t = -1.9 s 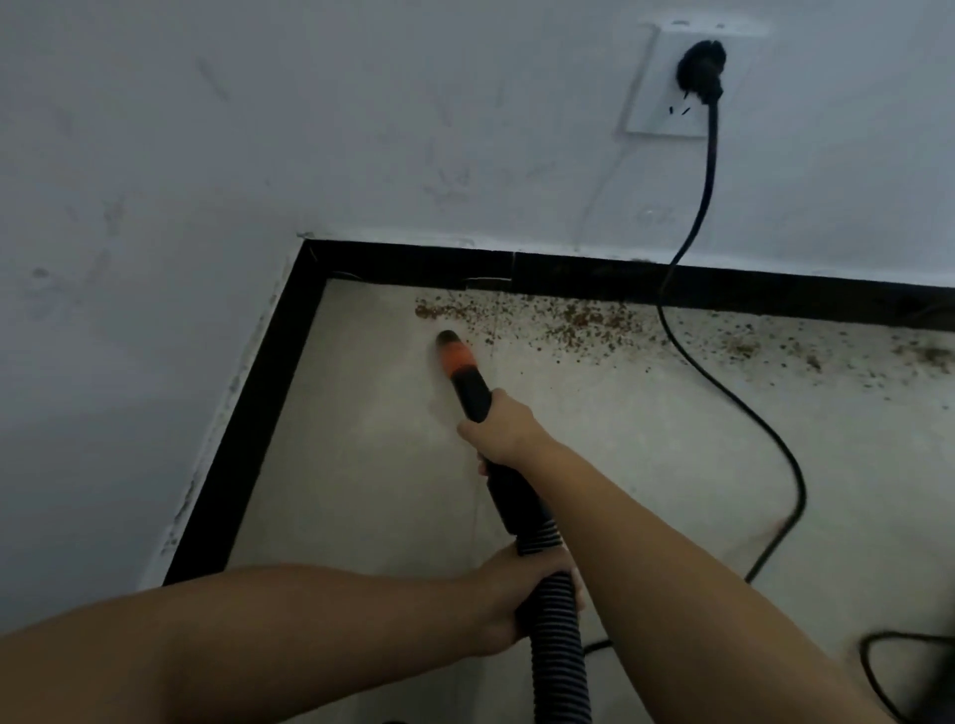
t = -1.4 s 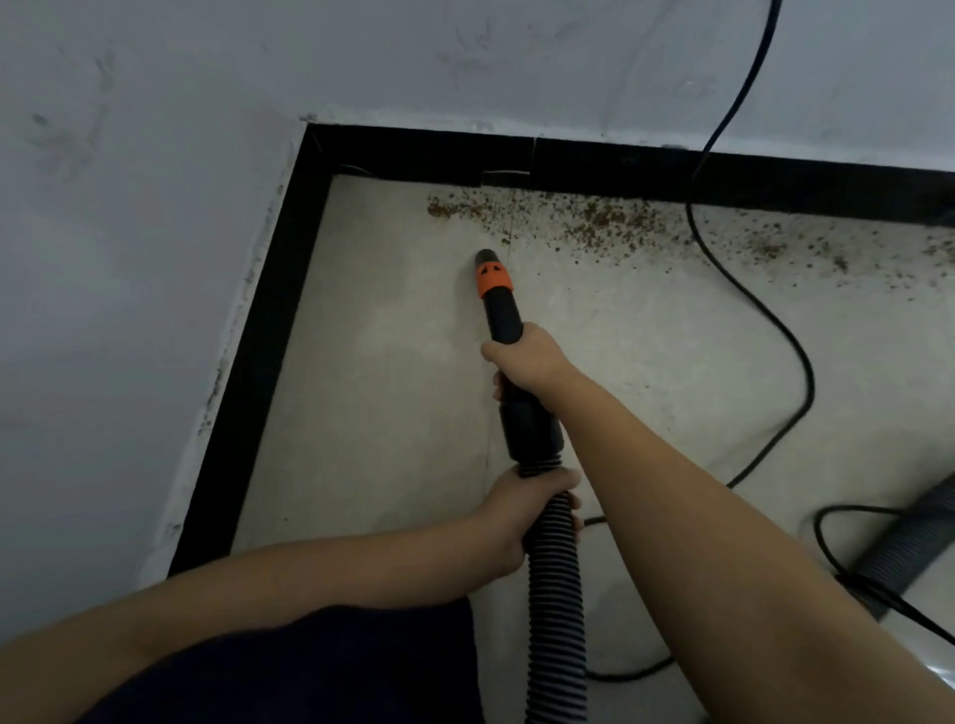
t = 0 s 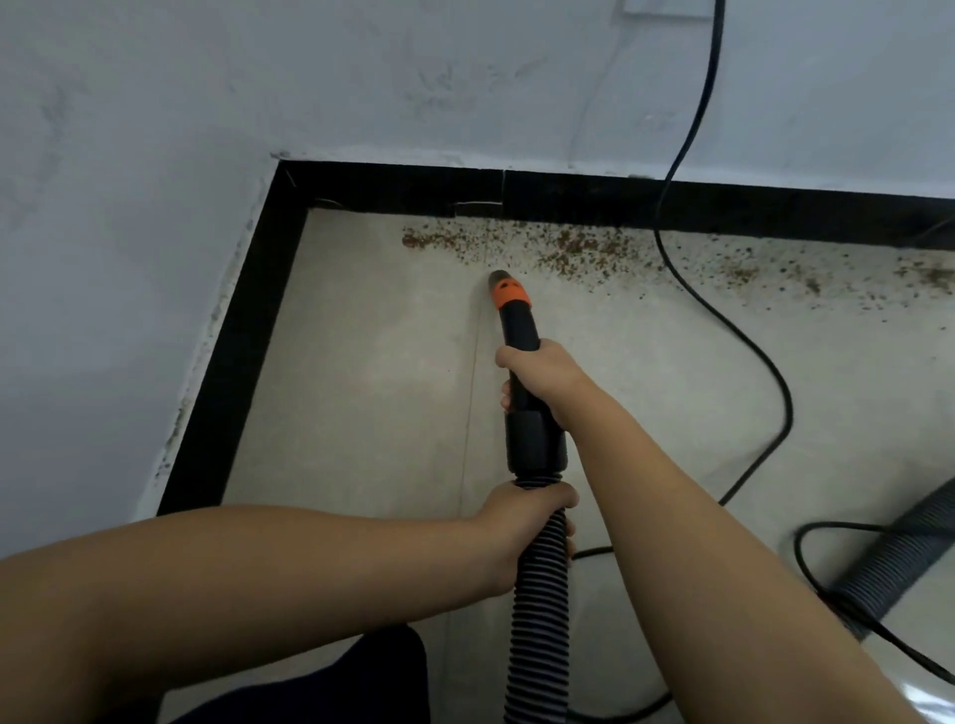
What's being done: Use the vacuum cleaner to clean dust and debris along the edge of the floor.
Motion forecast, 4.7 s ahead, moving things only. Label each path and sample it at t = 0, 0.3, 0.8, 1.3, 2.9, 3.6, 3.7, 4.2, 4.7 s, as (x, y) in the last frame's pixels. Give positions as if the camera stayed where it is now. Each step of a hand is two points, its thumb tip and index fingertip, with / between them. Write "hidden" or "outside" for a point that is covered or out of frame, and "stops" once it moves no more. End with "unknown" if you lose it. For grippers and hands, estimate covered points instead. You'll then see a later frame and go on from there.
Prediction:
black ribbed vacuum hose with orange-trimmed nozzle: (536, 448) (606, 456) (533, 418) (525, 408) (478, 373) (565, 368) (556, 367) (514, 360) (472, 354)
left hand: (577, 506)/(568, 508) (640, 528)/(626, 529) (574, 474)/(566, 475) (567, 463)/(560, 462) (524, 415)/(518, 422) (602, 420)/(593, 417) (594, 418)/(586, 414) (557, 407)/(549, 406) (519, 389)/(514, 390)
right hand: (498, 363)/(508, 361) (575, 367)/(586, 370) (494, 340)/(504, 339) (485, 331)/(495, 330) (428, 308)/(440, 303) (526, 296)/(536, 295) (517, 296)/(527, 294) (469, 295)/(479, 291) (419, 292)/(430, 286)

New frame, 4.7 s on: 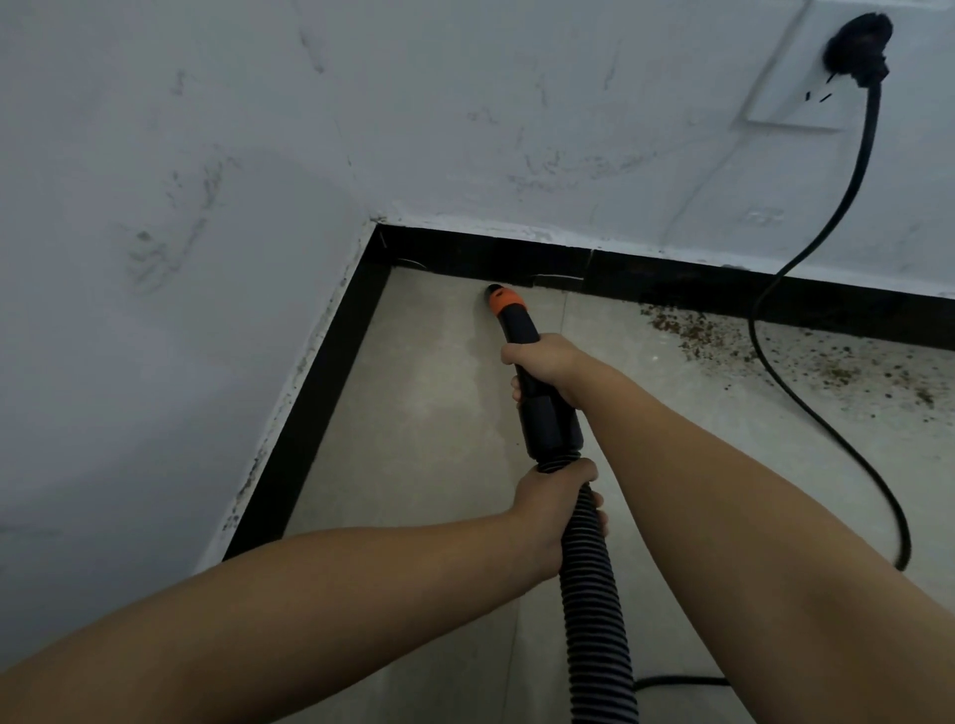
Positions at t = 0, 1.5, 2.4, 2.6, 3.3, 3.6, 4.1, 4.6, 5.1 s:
black ribbed vacuum hose with orange-trimmed nozzle: (552, 434) (648, 481) (804, 568) (749, 544) (822, 598) (944, 619) (909, 576) (775, 539) (771, 509)
left hand: (603, 481)/(596, 481) (702, 553)/(691, 554) (856, 671)/(837, 657) (799, 636)/(785, 629) (882, 714)/(863, 693) outside outside/(939, 658) (826, 629)/(810, 618) (822, 594)/(807, 586)
right hand: (501, 364)/(511, 358) (604, 395)/(613, 392) (768, 460)/(778, 467) (705, 442)/(716, 444) (774, 482)/(779, 484) (894, 484)/(905, 492) (869, 468)/(881, 480) (730, 435)/(741, 439) (726, 411)/(733, 415)

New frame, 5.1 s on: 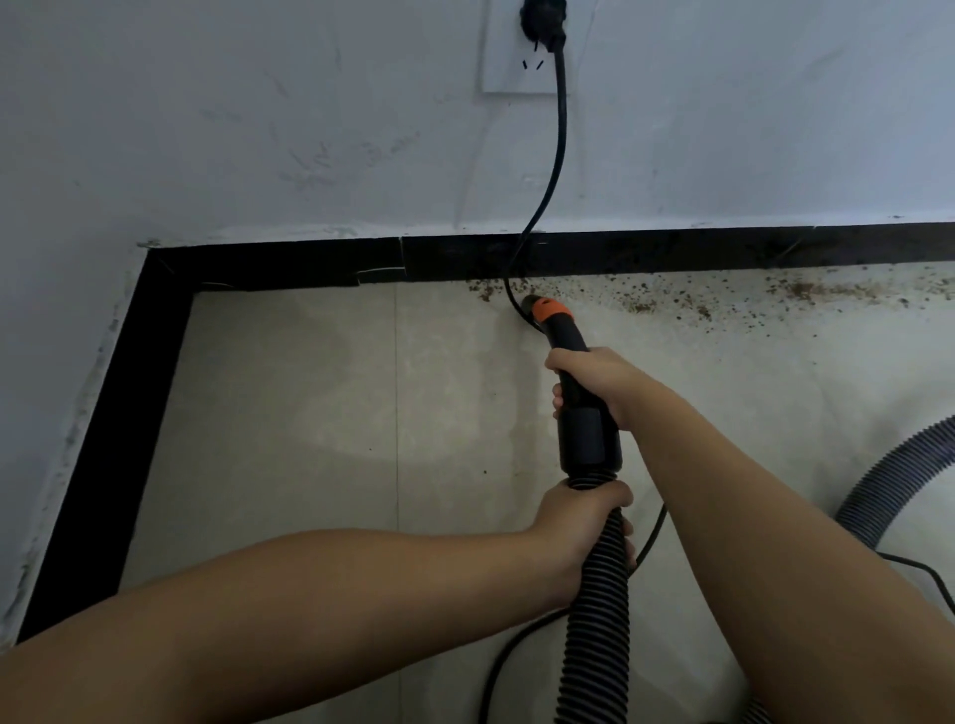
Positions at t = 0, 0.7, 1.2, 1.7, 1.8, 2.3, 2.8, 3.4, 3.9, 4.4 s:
black ribbed vacuum hose with orange-trimmed nozzle: (589, 445) (533, 432) (574, 418) (621, 452) (639, 463) (765, 484) (844, 528) (851, 528) (897, 469) (856, 475)
left hand: (634, 507)/(624, 504) (579, 485)/(571, 482) (613, 468)/(604, 467) (660, 513)/(651, 510) (681, 528)/(669, 524) (823, 558)/(803, 555) (904, 607)/(894, 602) (910, 606)/(899, 606) (946, 538)/(925, 532) (905, 545)/(887, 537)
right hand: (542, 367)/(552, 368) (485, 361)/(495, 358) (538, 344)/(547, 341) (583, 372)/(592, 371) (599, 382)/(609, 383) (700, 405)/(704, 407) (777, 439)/(787, 445) (789, 436)/(801, 439) (854, 392)/(869, 400) (812, 396)/(822, 400)

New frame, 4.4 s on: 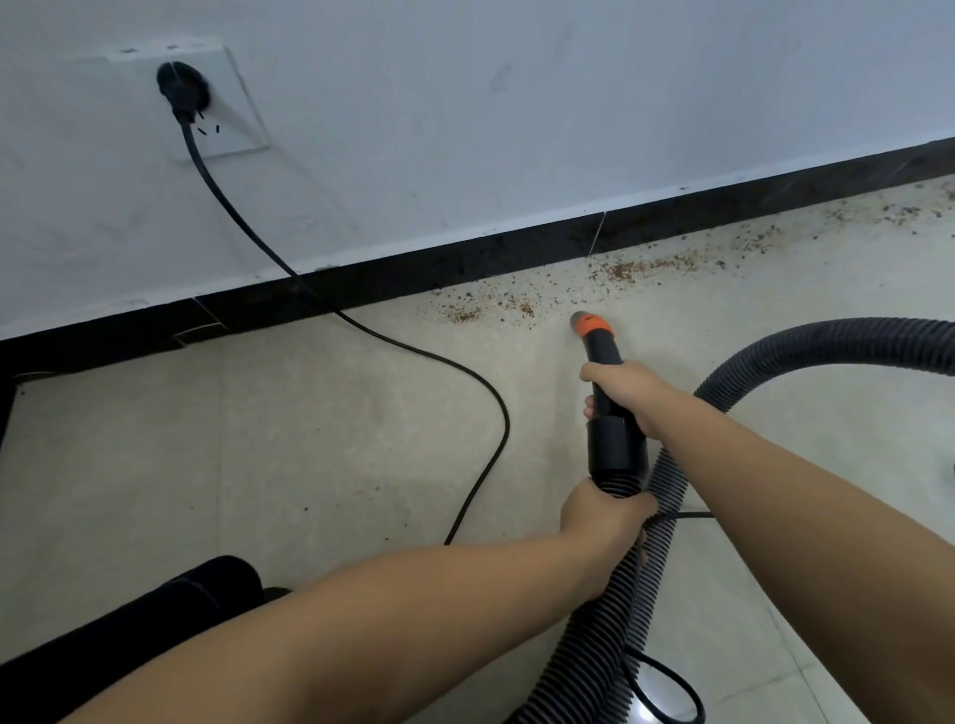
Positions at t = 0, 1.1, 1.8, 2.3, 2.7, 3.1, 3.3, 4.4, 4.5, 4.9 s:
black ribbed vacuum hose with orange-trimmed nozzle: (616, 449) (629, 419) (544, 438) (589, 414) (568, 407) (534, 433) (497, 424) (558, 385) (546, 391) (491, 409)
left hand: (649, 509)/(638, 504) (663, 471)/(655, 469) (588, 483)/(576, 480) (621, 463)/(612, 458) (603, 450)/(594, 447) (575, 477)/(563, 470) (538, 465)/(528, 463) (583, 426)/(574, 423) (574, 432)/(565, 430) (529, 445)/(519, 444)
right hand: (581, 379)/(591, 381) (592, 346)/(601, 344) (491, 370)/(499, 360) (548, 343)/(557, 340) (526, 338)/(536, 332) (477, 366)/(487, 361) (442, 363)/(452, 354) (526, 318)/(535, 314) (512, 324)/(520, 321) (442, 344)/(452, 337)

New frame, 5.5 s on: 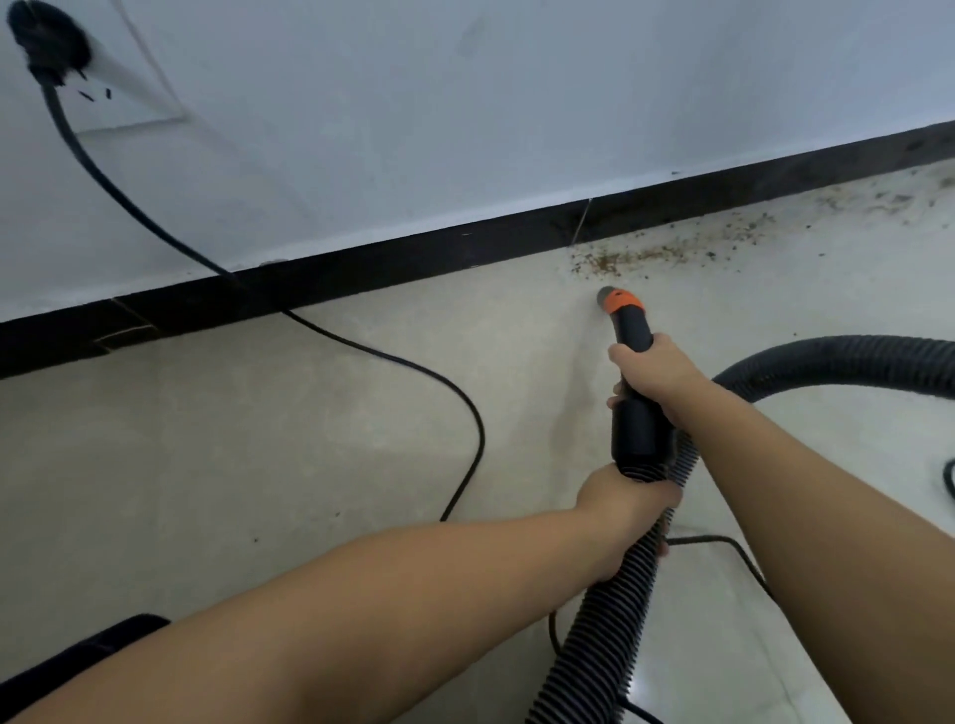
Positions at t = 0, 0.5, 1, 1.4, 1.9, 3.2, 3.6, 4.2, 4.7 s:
black ribbed vacuum hose with orange-trimmed nozzle: (642, 436) (697, 404) (596, 412) (673, 397) (709, 366) (693, 333) (660, 348) (641, 385) (761, 461)
left hand: (674, 501)/(666, 500) (726, 465)/(718, 462) (631, 469)/(621, 468) (701, 451)/(691, 450) (733, 417)/(724, 416) (712, 380)/(701, 375) (685, 396)/(673, 393) (674, 444)/(663, 441) (789, 542)/(764, 535)
right hand: (612, 353)/(624, 349) (673, 328)/(682, 326) (565, 328)/(573, 325) (653, 316)/(664, 318) (689, 295)/(702, 295) (675, 268)/(684, 269) (636, 277)/(643, 279) (605, 311)/(610, 311) (736, 381)/(745, 392)

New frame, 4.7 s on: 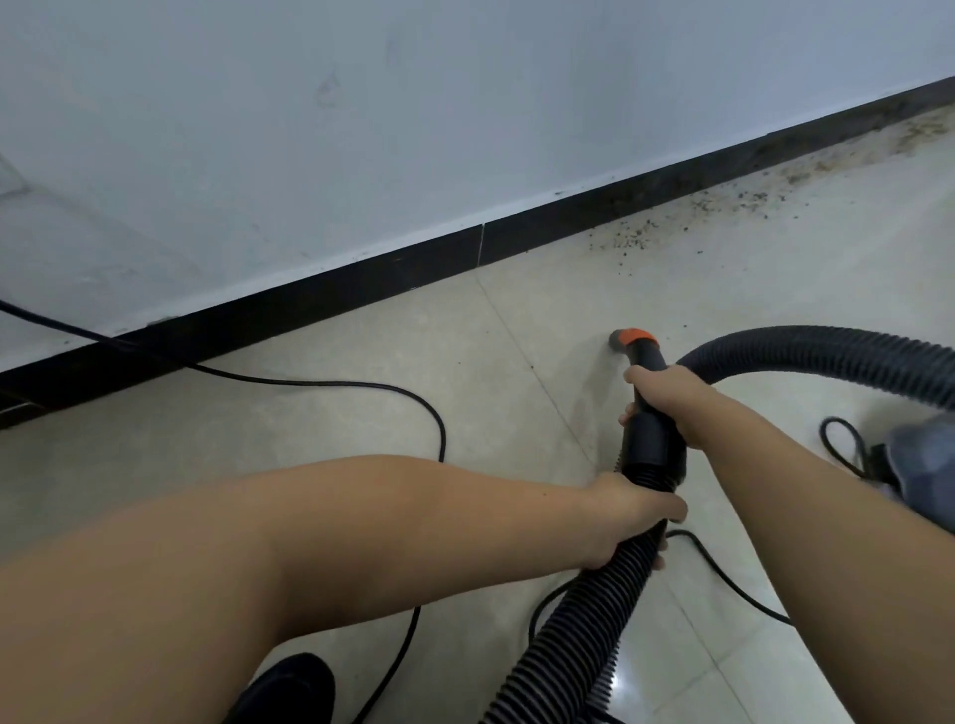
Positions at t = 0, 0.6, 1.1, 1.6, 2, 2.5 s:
black ribbed vacuum hose with orange-trimmed nozzle: (654, 449) (720, 442) (642, 374) (608, 312) (596, 349) (606, 322)
left hand: (680, 521)/(660, 518) (750, 508)/(736, 511) (661, 420)/(650, 422) (625, 340)/(619, 337) unknown
right hand: (627, 378)/(638, 387) (703, 366)/(697, 382) (634, 307)/(640, 322) (592, 257)/(600, 267) (561, 279)/(567, 295) (596, 266)/(601, 272)

